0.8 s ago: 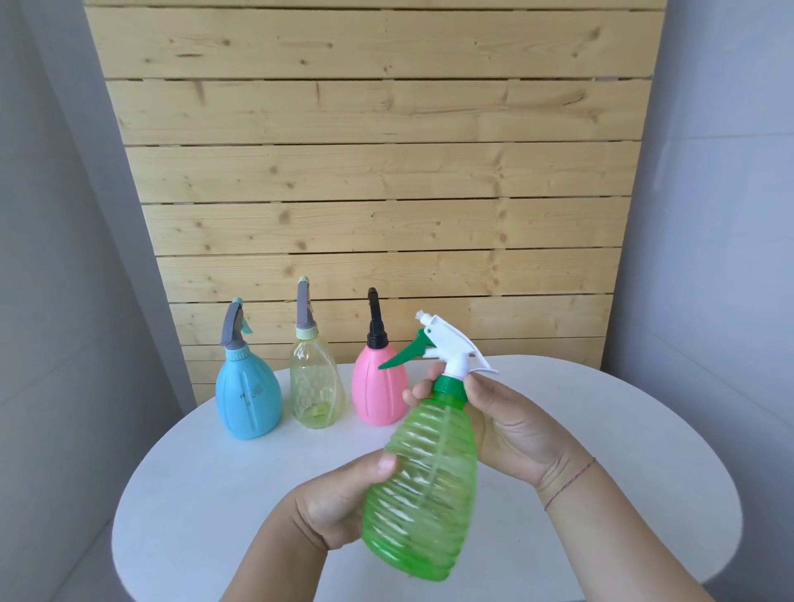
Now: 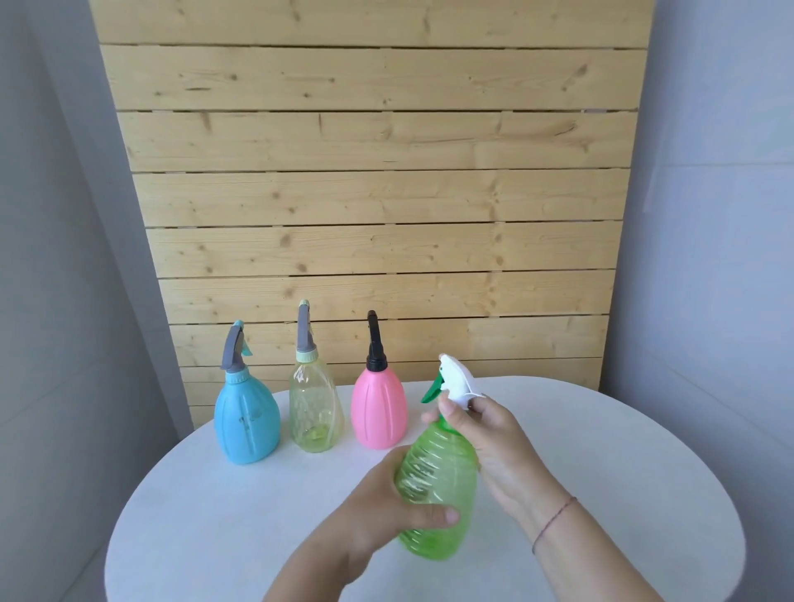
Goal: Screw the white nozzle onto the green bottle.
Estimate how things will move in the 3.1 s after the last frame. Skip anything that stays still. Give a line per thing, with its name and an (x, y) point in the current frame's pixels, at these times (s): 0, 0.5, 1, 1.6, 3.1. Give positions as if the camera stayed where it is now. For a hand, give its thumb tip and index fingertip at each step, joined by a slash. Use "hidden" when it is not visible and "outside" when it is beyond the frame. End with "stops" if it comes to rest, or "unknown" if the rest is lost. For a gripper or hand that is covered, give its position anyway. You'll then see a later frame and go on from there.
green ribbed bottle: (439, 488) (438, 474) (442, 468) (438, 463) (467, 398)
white spray nozzle with green trigger: (457, 380) (454, 386) (459, 376) (448, 376) (466, 339)
left hand: (460, 519)/(443, 452) (474, 511)/(428, 441) (484, 503)/(441, 437) (478, 483)/(431, 428) (489, 418)/(463, 407)
right hand: (439, 400)/(434, 414) (437, 409)/(431, 419) (443, 401)/(437, 400) (437, 403)/(433, 391) (471, 396)/(483, 387)

